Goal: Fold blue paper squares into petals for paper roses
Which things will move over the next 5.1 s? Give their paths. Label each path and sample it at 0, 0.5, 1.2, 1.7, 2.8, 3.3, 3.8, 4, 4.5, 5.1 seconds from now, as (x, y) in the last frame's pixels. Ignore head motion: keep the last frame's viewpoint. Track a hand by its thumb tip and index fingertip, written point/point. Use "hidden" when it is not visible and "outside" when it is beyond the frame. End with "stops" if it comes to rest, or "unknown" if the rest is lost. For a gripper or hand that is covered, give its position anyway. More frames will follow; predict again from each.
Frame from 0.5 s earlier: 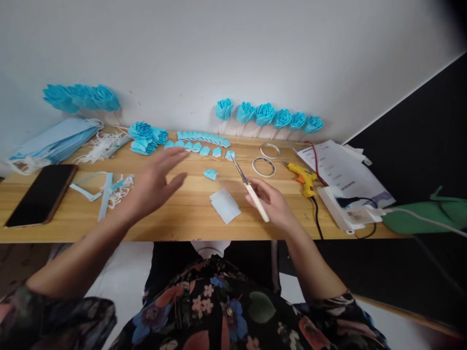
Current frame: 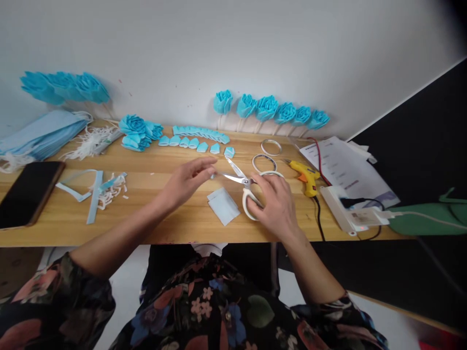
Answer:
white-handled scissors: (246, 181) (243, 192) (249, 191) (260, 188) (283, 196) (283, 196) (286, 197) (282, 195) (272, 192) (239, 190)
thin white tape roll: (264, 164) (264, 164) (264, 164) (264, 164) (264, 164) (264, 170) (243, 152) (230, 153) (224, 153) (229, 158)
left hand: (217, 170)/(221, 164) (217, 180)/(218, 183) (225, 183)/(218, 186) (210, 170)/(214, 174) (222, 167)/(229, 168) (257, 173)/(268, 169) (235, 156)/(232, 162) (224, 152)/(222, 163) (213, 148)/(222, 163) (217, 163)/(223, 174)
right hand: (251, 194)/(250, 172) (252, 202)/(243, 185) (260, 198)/(248, 185) (271, 198)/(263, 183) (281, 174)/(273, 169) (270, 175)/(267, 178) (297, 210)/(295, 198) (290, 210)/(288, 196) (289, 206)/(258, 198) (259, 197)/(229, 199)

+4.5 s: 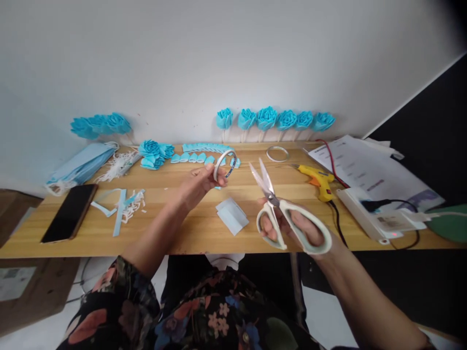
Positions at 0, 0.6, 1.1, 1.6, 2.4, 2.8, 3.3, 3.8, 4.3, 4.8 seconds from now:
white-handled scissors: (273, 199) (242, 199) (247, 196) (230, 220) (243, 202) (240, 198) (237, 196) (237, 196) (235, 201) (247, 206)
thin white tape roll: (225, 165) (229, 169) (235, 172) (234, 172) (228, 171) (231, 176) (232, 173) (234, 173) (237, 177) (224, 170)
left hand: (213, 163)/(224, 175) (217, 175)/(226, 184) (226, 189)/(234, 193) (224, 180)/(227, 188) (216, 171)/(223, 185) (223, 179)/(225, 192) (223, 181)/(225, 193) (225, 185)/(226, 197) (227, 186)/(233, 189) (215, 170)/(217, 184)
right hand: (289, 212)/(260, 205) (260, 204)/(232, 208) (263, 201)/(239, 210) (238, 229)/(223, 225) (258, 212)/(232, 211) (253, 208)/(230, 207) (247, 203)/(227, 206) (249, 200)/(229, 207) (243, 212)/(224, 217) (259, 215)/(237, 213)

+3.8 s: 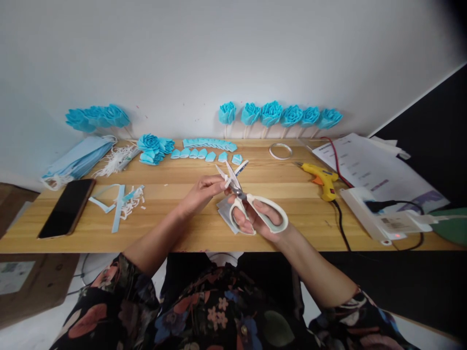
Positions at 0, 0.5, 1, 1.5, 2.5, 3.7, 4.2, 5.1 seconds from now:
white-handled scissors: (241, 194) (238, 200) (250, 205) (244, 202) (247, 199) (244, 204) (243, 202) (247, 198)
thin white tape roll: (237, 171) (241, 175) (228, 167) (231, 172) (238, 170) (230, 170) (236, 174) (235, 171)
left hand: (229, 183)/(229, 195) (230, 184)/(236, 188) (218, 167)/(220, 182) (216, 170)/(225, 186) (226, 178)/(225, 193) (218, 168)/(229, 185) (225, 181)/(223, 198) (221, 183)/(221, 198)
right hand: (254, 200)/(232, 206) (248, 212)/(227, 216) (264, 216)/(240, 212) (255, 208)/(234, 208) (256, 206)/(234, 207) (261, 212)/(236, 214) (258, 210)/(232, 211) (264, 203)/(240, 211)

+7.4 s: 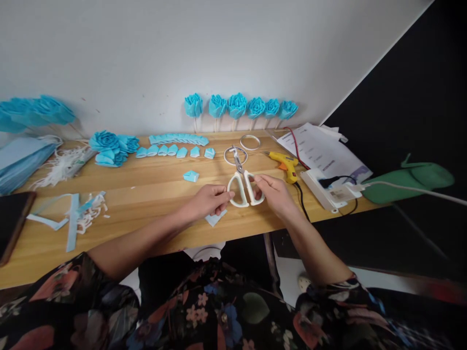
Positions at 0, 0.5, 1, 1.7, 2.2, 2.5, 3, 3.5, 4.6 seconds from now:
white-handled scissors: (241, 170) (245, 171) (239, 181) (241, 169) stops
folded blue paper petal: (190, 176) (190, 176) (190, 176) (191, 169) (190, 166) (190, 165) (191, 166) (193, 167) (196, 172)
left hand: (240, 197)/(225, 206) (228, 189)/(214, 200) (182, 166)/(180, 173) (184, 162)/(189, 162) (191, 170)/(192, 177) (190, 168)/(192, 176) (191, 170)/(192, 178) (193, 170)/(194, 180) (196, 175)/(197, 185)
right hand: (252, 176)/(248, 185) (262, 175)/(256, 179) (229, 168)/(225, 171) (199, 167)/(201, 169) (235, 147)/(232, 146) (250, 161)/(246, 161) (242, 167)/(240, 168) (240, 159)/(239, 161) (213, 162)/(205, 171)

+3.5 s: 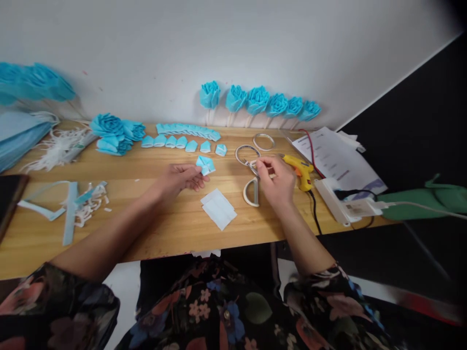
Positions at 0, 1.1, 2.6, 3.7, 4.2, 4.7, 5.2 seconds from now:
folded blue paper petal: (206, 165) (208, 171) (206, 170) (210, 172) (211, 173) (211, 173) (208, 177)
left hand: (206, 169)/(205, 179) (208, 174)/(208, 185) (211, 178)/(209, 185) (209, 175)/(206, 189) (213, 182)/(205, 186) (204, 170)/(205, 180) (203, 170)/(201, 181)
right hand: (257, 161)/(254, 162) (230, 163)/(218, 171) (217, 176)/(217, 183) (215, 176)/(211, 163) (214, 180)/(209, 164) (213, 180)/(208, 163) (262, 161)/(257, 157)

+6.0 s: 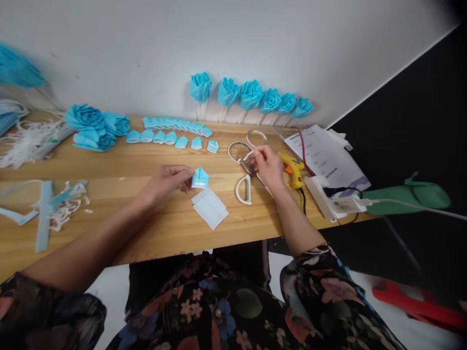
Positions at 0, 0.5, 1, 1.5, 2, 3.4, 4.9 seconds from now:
short white tape strip: (247, 158) (217, 160) (238, 150) (248, 158) (247, 158) hidden hidden
right hand: (254, 151)/(251, 154) (223, 152)/(224, 158) (245, 143)/(245, 148) (252, 156)/(250, 158) (251, 156)/(248, 155) (255, 159)/(251, 159) (243, 158)/(241, 160)

